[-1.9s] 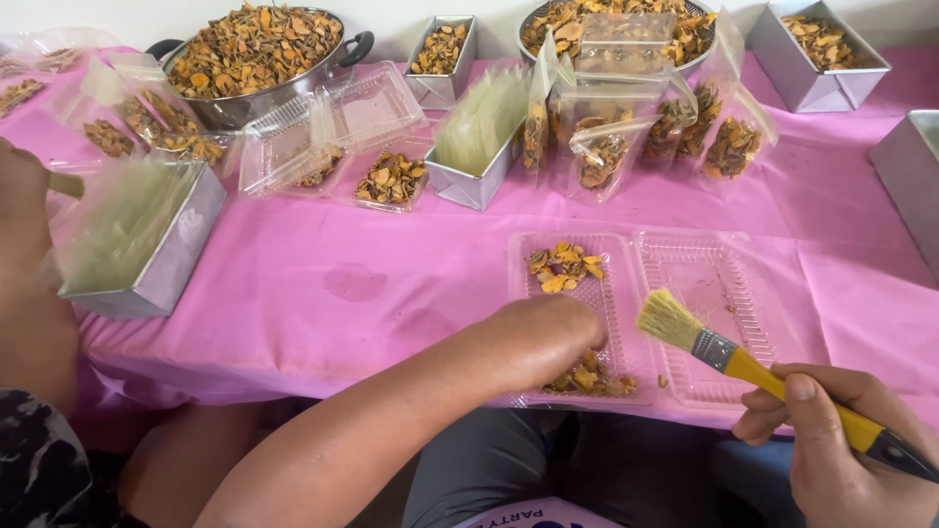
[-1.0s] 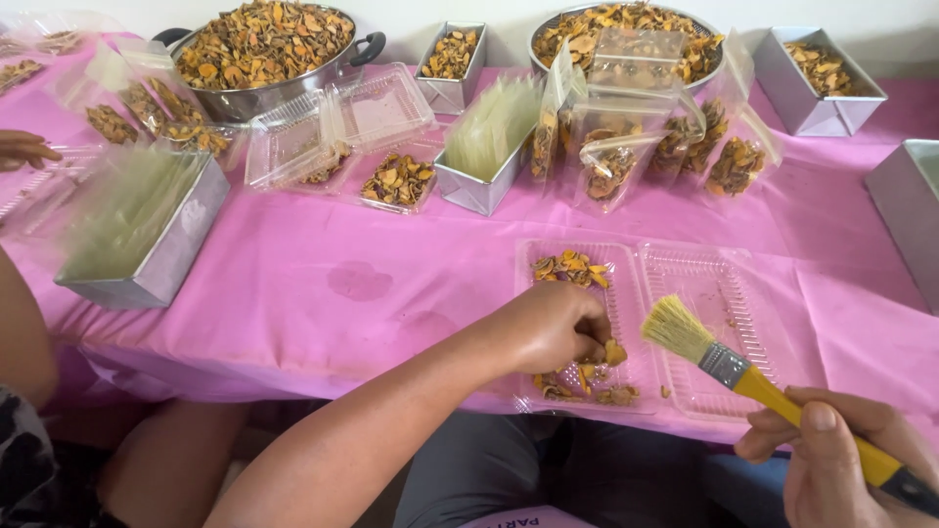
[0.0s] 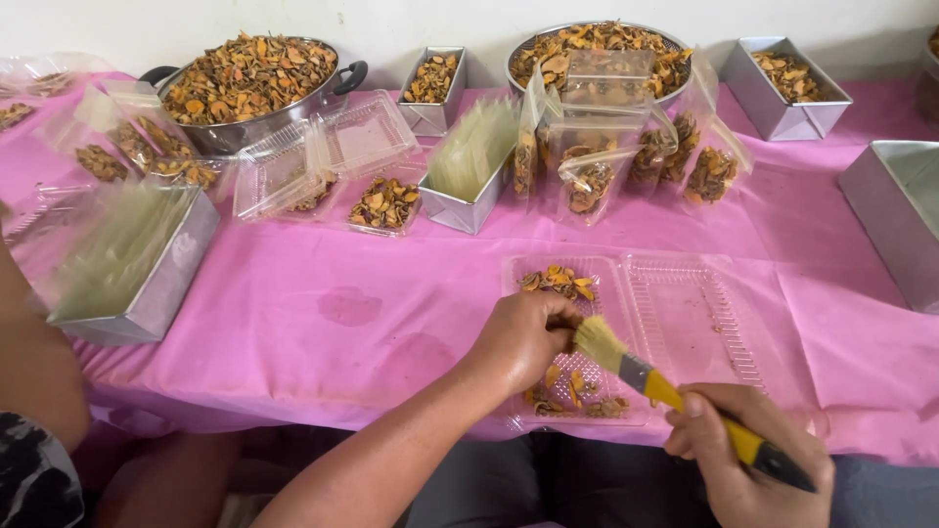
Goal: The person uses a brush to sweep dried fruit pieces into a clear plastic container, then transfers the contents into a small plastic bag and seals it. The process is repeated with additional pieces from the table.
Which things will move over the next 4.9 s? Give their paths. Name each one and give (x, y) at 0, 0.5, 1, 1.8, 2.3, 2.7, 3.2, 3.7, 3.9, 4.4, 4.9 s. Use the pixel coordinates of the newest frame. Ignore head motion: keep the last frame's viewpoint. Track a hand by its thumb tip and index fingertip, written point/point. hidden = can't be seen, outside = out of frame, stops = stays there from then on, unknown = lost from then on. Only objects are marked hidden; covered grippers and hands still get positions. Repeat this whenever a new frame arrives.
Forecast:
yellow-handled paintbrush: (669, 395) (672, 405) (678, 411) (638, 299) (641, 292) (639, 287) (685, 319) (672, 402) (727, 389) (746, 395) (745, 400)
small bunch of dried orange slices: (575, 336) (576, 330) (573, 317) (598, 322) (597, 316) (599, 318) (567, 305) (575, 310) (576, 300) hidden hidden
left hand: (569, 340)/(587, 337) (565, 334)/(584, 331) (564, 327)/(569, 313) (584, 338)/(586, 335) (590, 325)/(584, 323) (599, 331)/(585, 337) (567, 320)/(557, 335) (573, 330)/(584, 324) (572, 313)/(579, 313) (561, 281)/(544, 287) (519, 276)/(532, 263)
right hand: (693, 398)/(678, 401) (696, 402)/(680, 412) (706, 399)/(684, 406) (602, 351)/(628, 312) (611, 333)/(628, 297) (617, 330)/(627, 291) (653, 347)/(674, 329) (679, 417)/(665, 404) (743, 403)/(733, 384) (772, 407)/(751, 387) (767, 409)/(749, 390)

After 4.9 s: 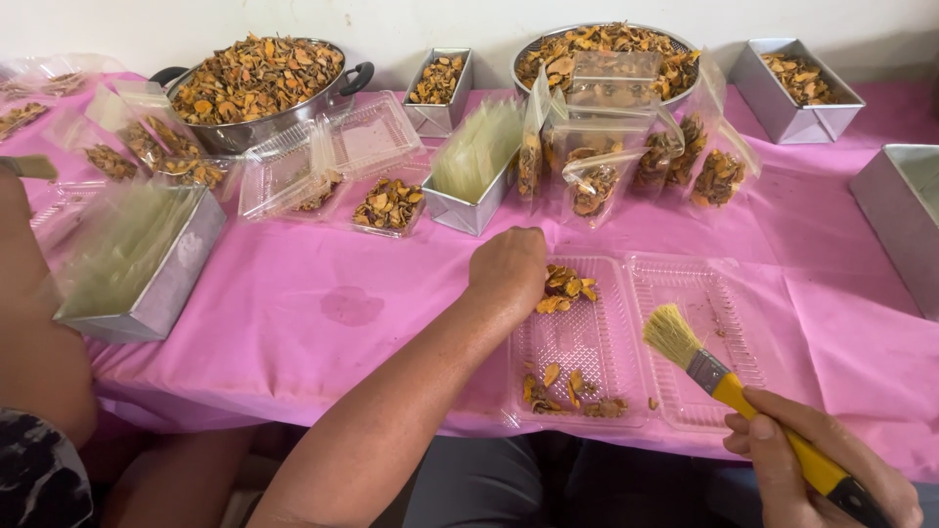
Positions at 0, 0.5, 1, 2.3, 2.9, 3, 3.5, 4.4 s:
yellow-handled paintbrush: (745, 403) (734, 406) (732, 407) (736, 390) (750, 394) (762, 396) (760, 396) (690, 407)
dried orange slice: hidden hidden hidden (584, 359) (584, 290) hidden hidden hidden
left hand: (520, 276)/(533, 263) (598, 385)/(582, 406) (554, 393)/(547, 394) (583, 362)/(582, 353) (579, 301)/(581, 303) (581, 270)/(570, 288) (582, 297)/(569, 307) (560, 348)/(593, 324)
right hand: (767, 413)/(749, 393) (755, 413)/(736, 394) (751, 413)/(735, 398) (770, 403)/(740, 379) (780, 398)/(752, 378) (795, 402)/(771, 382) (795, 406)/(775, 381) (707, 410)/(696, 393)

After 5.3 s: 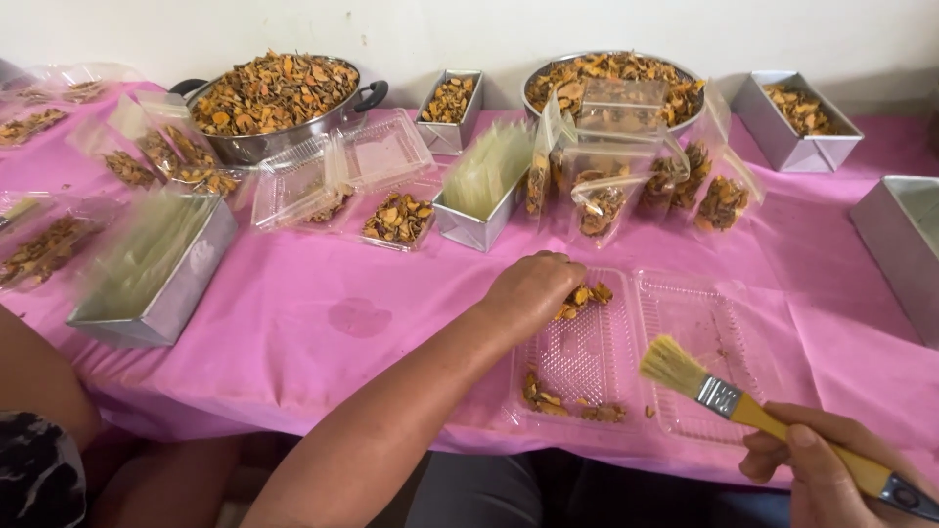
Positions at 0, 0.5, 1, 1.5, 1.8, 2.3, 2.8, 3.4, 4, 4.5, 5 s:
yellow-handled paintbrush: (763, 419) (765, 425) (760, 423) (739, 451) (730, 421) (709, 434) (744, 395) (748, 409) (771, 415) (766, 418) (705, 394)
dried orange slice: hidden hidden (588, 407) (591, 377) (589, 371) (586, 363) (583, 361) (580, 304) hidden hidden hidden
left hand: (552, 296)/(566, 296) (584, 425)/(582, 415) (574, 403)/(587, 414) (587, 382)/(593, 381) (588, 375)/(592, 375) (581, 362)/(589, 356) (579, 364)/(582, 352) (579, 303)/(586, 301) (575, 304)/(582, 314) (593, 412)/(584, 392) (609, 442)/(618, 448)
right hand: (795, 429)/(773, 407) (799, 438)/(775, 407) (794, 436)/(768, 406) (767, 458)/(747, 434) (755, 422)/(735, 404) (731, 427)/(704, 412) (780, 409)/(746, 383) (768, 413)/(751, 390) (797, 415)/(779, 396) (792, 422)/(773, 399) (707, 419)/(708, 392)

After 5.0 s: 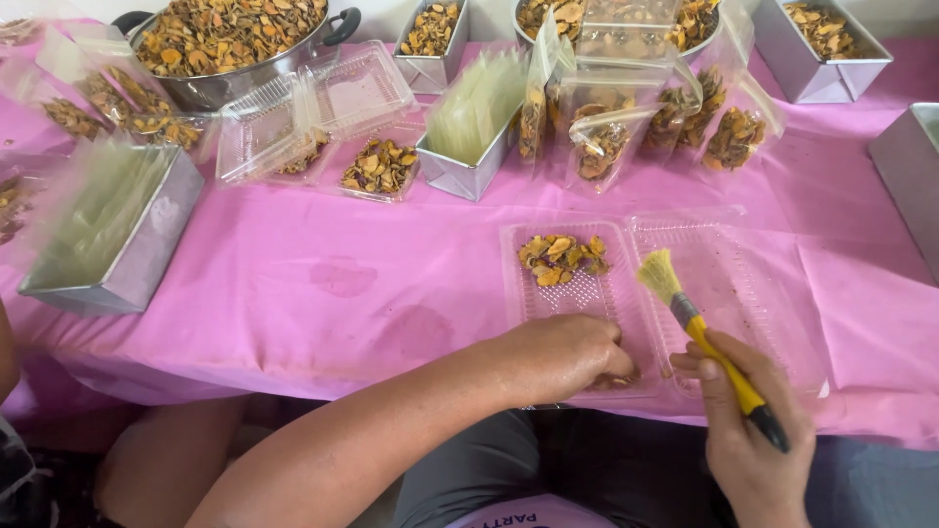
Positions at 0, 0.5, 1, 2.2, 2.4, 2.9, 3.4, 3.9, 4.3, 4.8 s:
yellow-handled paintbrush: (706, 339) (680, 345) (700, 323) (756, 387) (748, 375) (745, 363) (792, 359) (796, 362) (770, 372) (679, 357)
dried orange slice: hidden hidden (633, 352) (611, 317) (598, 312) (598, 299) hidden hidden hidden hidden
left hand: (604, 390)/(613, 395) (603, 384)/(623, 392) (626, 366)/(645, 354) (605, 322)/(607, 327) (600, 317)/(603, 314) (596, 302)/(603, 300) (588, 240)/(568, 259) (584, 262)/(581, 271) (616, 378)/(583, 389) (582, 391)/(580, 403)
right hand: (707, 364)/(709, 337) (674, 384)/(671, 343) (671, 364)/(698, 331) (796, 410)/(770, 375) (772, 380)/(756, 356) (773, 358)/(744, 345) (829, 365)/(805, 343) (835, 367)/(814, 346) (802, 376)/(784, 351) (676, 369)/(678, 343)

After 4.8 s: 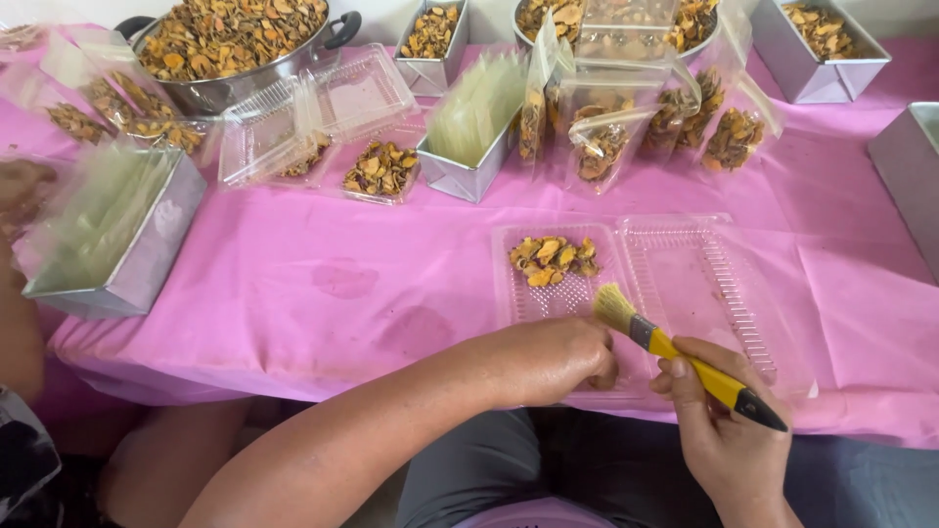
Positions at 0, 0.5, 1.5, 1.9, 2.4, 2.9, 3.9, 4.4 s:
yellow-handled paintbrush: (679, 356) (672, 356) (669, 353) (667, 351) (672, 358) (718, 368) (729, 340) (781, 360)
dried orange slice: hidden hidden hidden hidden hidden (548, 321) (586, 279) (599, 218)
left hand: (583, 391)/(581, 402) (524, 373)/(529, 365) (558, 364)/(552, 338) (554, 381)/(541, 361) (551, 374)/(570, 390) (558, 336)/(572, 337) (573, 291)/(578, 278) (578, 224)/(595, 237)
right hand: (677, 368)/(678, 342) (668, 368)/(673, 342) (664, 364)/(668, 338) (663, 363)/(664, 337) (673, 369)/(672, 346) (737, 383)/(735, 348) (753, 355)/(735, 326) (807, 372)/(789, 349)

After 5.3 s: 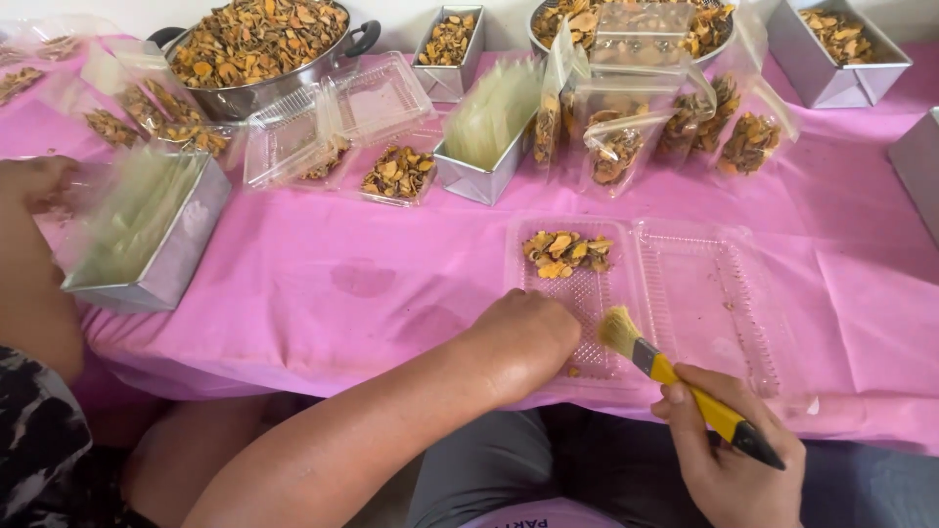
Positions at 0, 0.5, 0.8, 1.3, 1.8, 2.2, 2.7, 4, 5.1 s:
yellow-handled paintbrush: (681, 384) (657, 388) (662, 389) (665, 385) (670, 387) (686, 379) (699, 390) (725, 354) (757, 367)
left hand: (534, 345)/(538, 364) (528, 353)/(527, 382) (563, 367)/(553, 374) (553, 369)/(548, 356) (558, 377)/(541, 371) (535, 369)/(535, 355) (582, 323)/(588, 311) (574, 320)/(591, 244) (496, 236)/(519, 246)
right hand: (680, 389)/(681, 369) (659, 392)/(662, 375) (662, 392)/(665, 379) (664, 391)/(666, 374) (668, 388)/(667, 375) (681, 383)/(686, 365) (708, 395)/(699, 377) (746, 353)/(723, 337) (771, 372)/(756, 347)

